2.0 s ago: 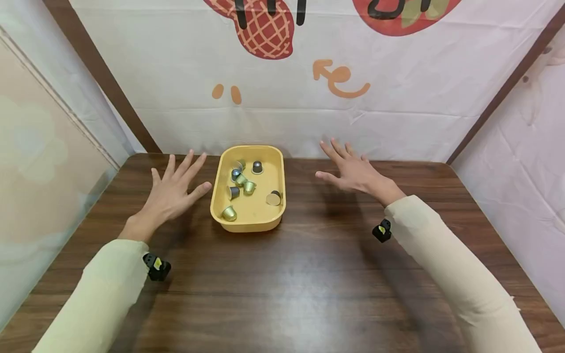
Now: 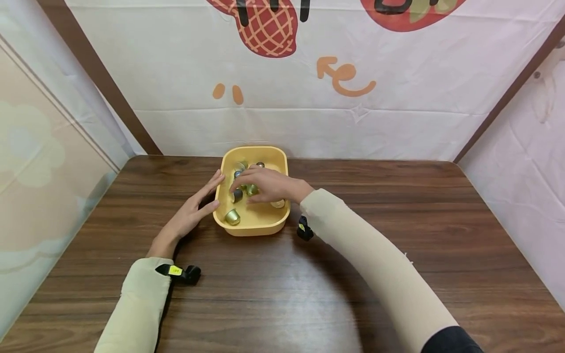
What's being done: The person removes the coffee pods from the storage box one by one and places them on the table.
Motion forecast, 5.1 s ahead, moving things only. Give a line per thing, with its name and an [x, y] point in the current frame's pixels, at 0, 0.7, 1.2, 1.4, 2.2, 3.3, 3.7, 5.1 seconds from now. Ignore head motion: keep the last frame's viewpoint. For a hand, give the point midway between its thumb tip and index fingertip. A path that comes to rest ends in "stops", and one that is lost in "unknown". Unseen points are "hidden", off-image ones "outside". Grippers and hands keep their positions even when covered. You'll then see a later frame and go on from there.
dark gray coffee pod: [237, 195] [239, 194] [240, 194] [240, 194] [241, 186] [289, 169] [302, 169] [311, 174]
right hand: [227, 198] [224, 201] [223, 202] [222, 202] [225, 191] [274, 171] [287, 170] [295, 175]

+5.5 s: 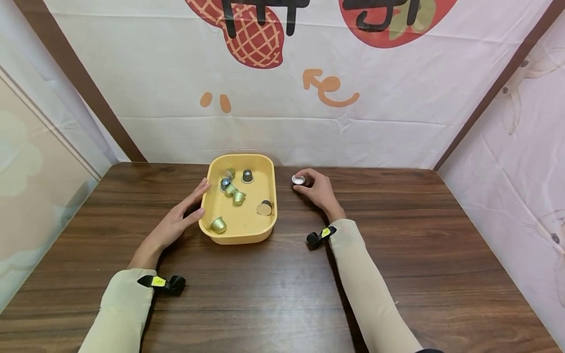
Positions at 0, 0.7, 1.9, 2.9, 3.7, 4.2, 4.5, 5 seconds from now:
green-gold coffee pod: [218, 226] [218, 226] [218, 226] [220, 223] [225, 219] [227, 219] [228, 218] [238, 194]
right hand: [284, 182] [288, 167] [221, 206] [208, 225] [212, 223] [212, 224] [214, 221] [224, 198]

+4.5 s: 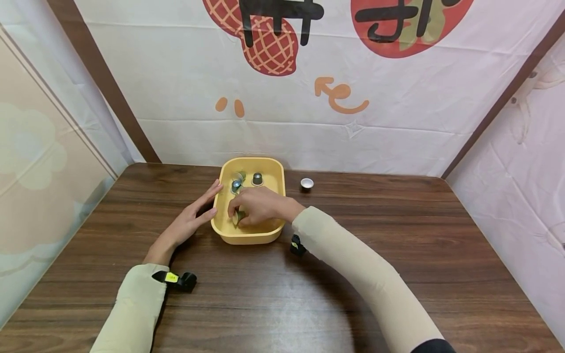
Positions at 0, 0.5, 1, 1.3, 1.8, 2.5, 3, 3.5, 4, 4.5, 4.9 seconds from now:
green-gold coffee pod: [239, 218] [251, 195] [272, 182] [284, 181] [304, 175] [324, 178] [323, 184] stops
right hand: [225, 221] [236, 198] [257, 185] [269, 183] [289, 177] [309, 178] [308, 184] [308, 187] [308, 187] [314, 182] [315, 173]

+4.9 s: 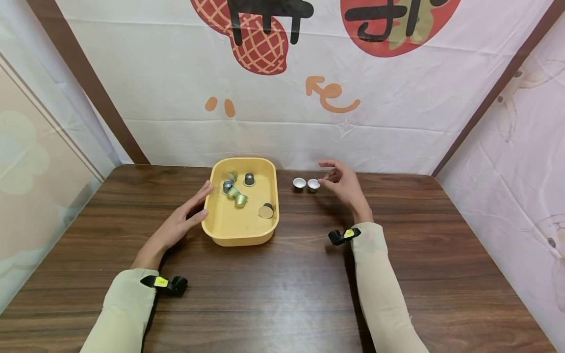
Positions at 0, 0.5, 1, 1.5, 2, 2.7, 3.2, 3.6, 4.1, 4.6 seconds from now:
dark gray coffee pod: [266, 211] [266, 211] [266, 211] [266, 211] [266, 211] [266, 216] [262, 219] [250, 213] stops
right hand: [307, 173] [283, 173] [254, 189] [242, 203] [241, 207] [235, 209] [238, 214] stops

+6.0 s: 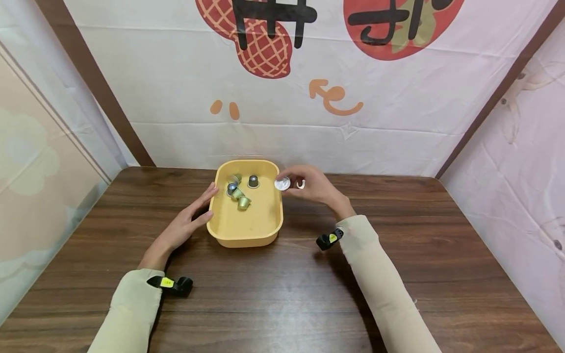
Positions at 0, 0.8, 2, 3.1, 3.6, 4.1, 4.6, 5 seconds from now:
dark gray coffee pod: [282, 182] [313, 176] [332, 186] stops
right hand: [268, 188] [299, 178] [318, 187] [318, 188] [320, 183] [308, 174] [282, 172] [261, 179]

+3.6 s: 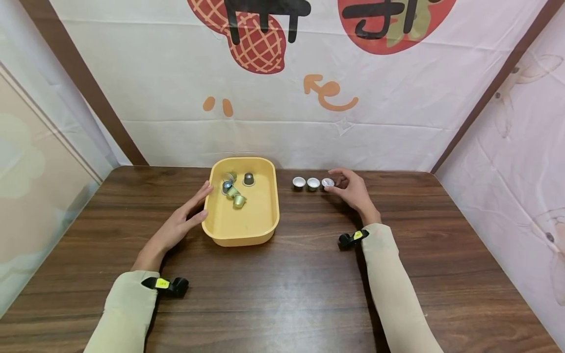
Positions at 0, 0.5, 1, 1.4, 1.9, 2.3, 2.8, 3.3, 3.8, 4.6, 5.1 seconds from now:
right hand: [316, 181] [303, 172] [277, 170] [256, 177] [236, 191] [230, 199] [223, 207] [222, 209] [224, 215] [224, 216] [222, 211]

